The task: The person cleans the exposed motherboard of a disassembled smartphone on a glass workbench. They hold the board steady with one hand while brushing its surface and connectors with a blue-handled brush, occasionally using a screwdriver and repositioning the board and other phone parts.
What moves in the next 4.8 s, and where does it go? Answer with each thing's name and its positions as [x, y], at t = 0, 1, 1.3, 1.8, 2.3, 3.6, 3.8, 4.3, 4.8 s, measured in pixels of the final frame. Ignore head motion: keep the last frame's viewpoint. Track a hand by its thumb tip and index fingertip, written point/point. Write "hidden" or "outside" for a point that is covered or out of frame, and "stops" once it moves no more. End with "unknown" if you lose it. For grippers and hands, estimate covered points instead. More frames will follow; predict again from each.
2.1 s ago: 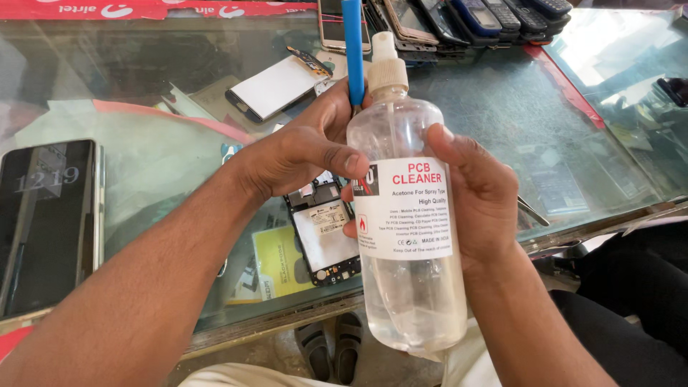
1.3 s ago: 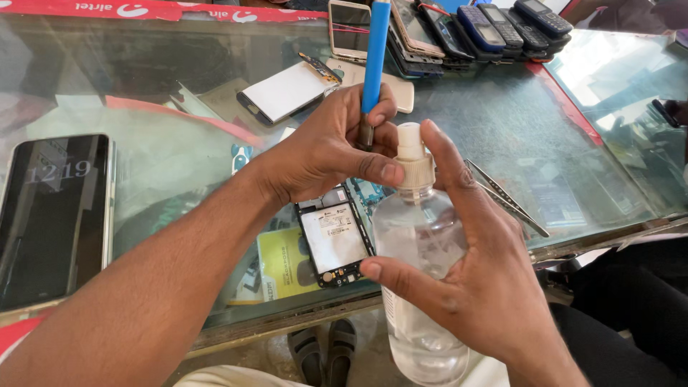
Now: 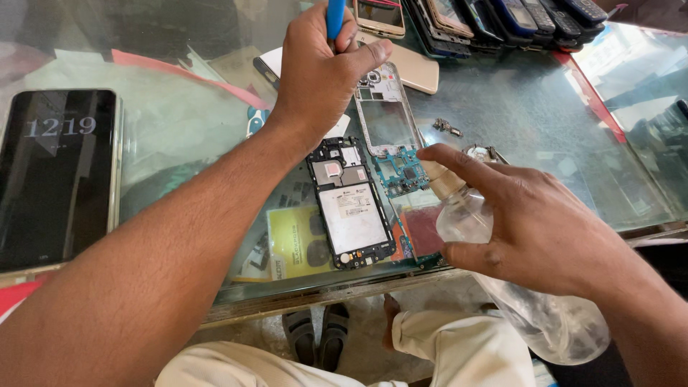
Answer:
clear PCB cleaner spray bottle: [511, 279] [506, 282] [587, 186] [610, 73] [576, 96] stops
blue-handled brush: [335, 19] [332, 21] [337, 22] [387, 5] [483, 163] [457, 239] [458, 242] [465, 232] [458, 238]
silver phone mid-frame: [383, 110] [383, 110] [383, 110] [383, 110] [383, 110] [383, 110] [374, 96] stops
left hand: [386, 47]/[335, 52] [381, 52]/[332, 53] [373, 30]/[338, 50] [365, 36]/[373, 52] [437, 166]/[455, 144] [376, 196]/[409, 187] [380, 196]/[410, 188] [383, 187]/[413, 190] [378, 189]/[413, 190]
right hand: [445, 256]/[433, 146] [440, 264]/[427, 155] [534, 160]/[582, 72] [627, 34]/[646, 17] [459, 196]/[490, 127] [433, 221]/[440, 210] [436, 218]/[443, 209] [435, 218]/[441, 210] [435, 227]/[451, 217]

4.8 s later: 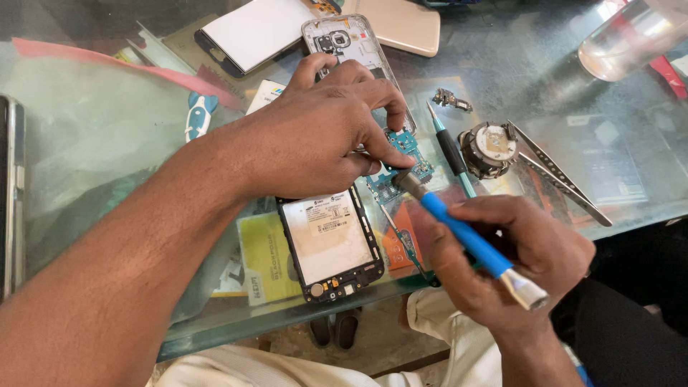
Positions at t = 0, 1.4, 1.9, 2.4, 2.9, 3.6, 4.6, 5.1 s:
blue-handled brush: [467, 235] [480, 245] [454, 253] [459, 242] [458, 251] [456, 258] [497, 239] [494, 210]
left hand: [369, 177]/[412, 175] [355, 181]/[392, 174] [357, 180]/[391, 173] [362, 182]/[395, 173] stops
right hand: [439, 223]/[458, 209] [465, 226]/[477, 205] [434, 230]/[441, 206] [452, 238]/[464, 230] [443, 241]/[453, 226] [438, 238]/[450, 222] [497, 248]/[505, 224] [481, 222]/[493, 184]

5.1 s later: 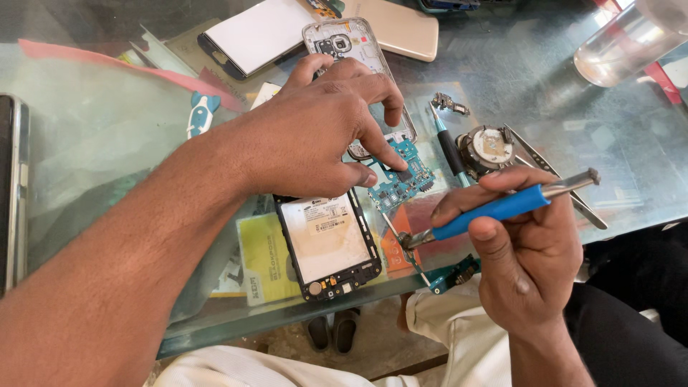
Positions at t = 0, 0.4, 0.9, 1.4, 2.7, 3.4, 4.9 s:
blue-handled brush: [492, 212] [482, 218] [476, 230] [555, 191] [480, 203] [482, 212] [494, 216]
right hand: [479, 223]/[492, 186] [465, 240]/[483, 188] [455, 256]/[472, 202] [619, 175]/[572, 171] [446, 216]/[486, 200] [449, 214]/[465, 202] [476, 197]/[496, 193]

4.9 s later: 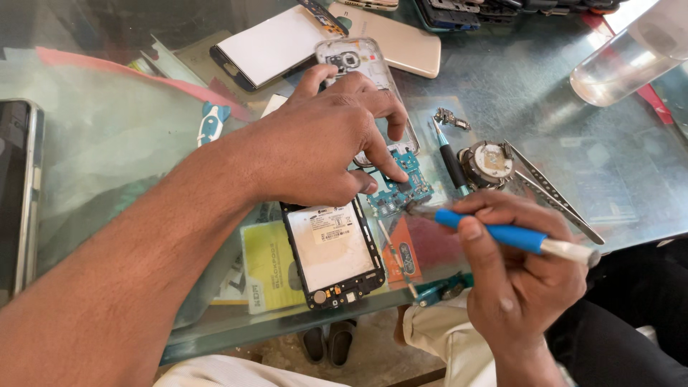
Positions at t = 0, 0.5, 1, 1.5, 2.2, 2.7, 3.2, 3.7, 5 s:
blue-handled brush: [495, 230] [497, 208] [488, 220] [481, 221] [477, 207] [487, 198] [489, 203] [511, 217] [497, 225]
silver phone mid-frame: [363, 84] [362, 81] [370, 85] [371, 85] [374, 94] [377, 94] [380, 83] [387, 100] [370, 84]
left hand: [363, 196]/[398, 189] [365, 197]/[401, 188] [356, 192]/[398, 188] [366, 195]/[393, 178] [360, 194]/[396, 160] [353, 187]/[389, 170] [362, 192]/[393, 171] [357, 187]/[399, 173] [369, 195]/[393, 169]
right hand: [477, 211]/[496, 207] [486, 200]/[495, 189] [466, 209]/[477, 198] [462, 215]/[469, 205] [461, 208]/[471, 194] [474, 200]/[480, 186] [464, 198]/[471, 183] [500, 208]/[498, 202] [475, 230]/[482, 217]

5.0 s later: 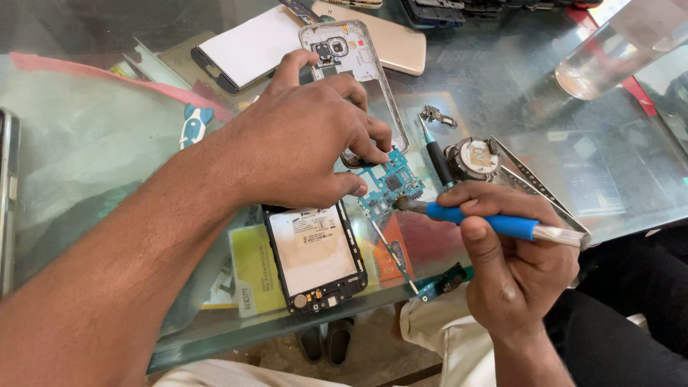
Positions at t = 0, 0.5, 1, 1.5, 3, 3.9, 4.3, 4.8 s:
blue-handled brush: [484, 220] [483, 220] [489, 213] [480, 212] [468, 186] [446, 204] [451, 214] [455, 223]
left hand: [357, 194]/[381, 167] [357, 196]/[382, 167] [346, 182]/[384, 166] [339, 175]/[385, 166] [338, 171]/[386, 168] [343, 173]/[384, 169] stops
right hand: [462, 226]/[469, 213] [462, 226]/[468, 213] [470, 219]/[478, 208] [466, 218]/[473, 203] [444, 190]/[443, 179] [423, 217]/[419, 194] [428, 226]/[422, 205] [430, 231]/[425, 213]

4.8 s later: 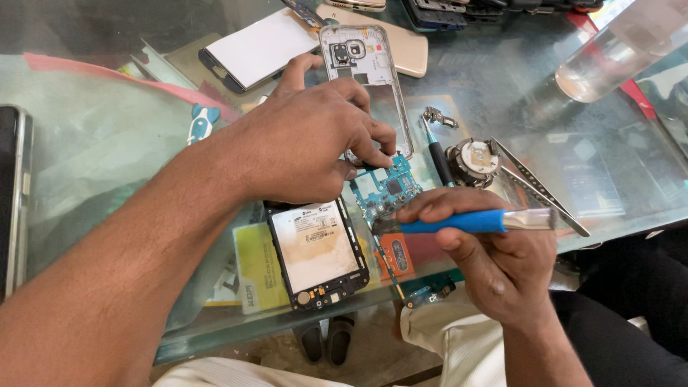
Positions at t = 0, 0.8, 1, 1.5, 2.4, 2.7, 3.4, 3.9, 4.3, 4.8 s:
blue-handled brush: [456, 223] [469, 244] [468, 248] [565, 245] [507, 315] [508, 309] [515, 295] [524, 285] [512, 291] [532, 296]
blue phone motherboard: [385, 186] [386, 187] [386, 187] [384, 177] [382, 176] [383, 175] [383, 176] [382, 175] [377, 170] [378, 169]
silver phone mid-frame: [365, 86] [366, 86] [365, 86] [360, 88] [361, 82] [361, 81] [359, 81] [358, 81] [387, 113] [384, 107]
left hand: [348, 174]/[390, 170] [347, 173]/[391, 170] [345, 176]/[391, 170] [334, 163]/[377, 160] [364, 234]/[379, 159] [362, 232]/[372, 159] [365, 232]/[376, 156] [368, 232]/[378, 156] [360, 222]/[367, 148] [359, 222]/[373, 147]
right hand: [431, 230]/[427, 213] [458, 261]/[440, 245] [455, 270]/[437, 251] [580, 242]/[542, 235] [477, 304]/[482, 288] [480, 309]/[480, 295] [485, 277]/[486, 267] [500, 272]/[496, 266] [493, 277]/[494, 269] [495, 276]/[496, 266]

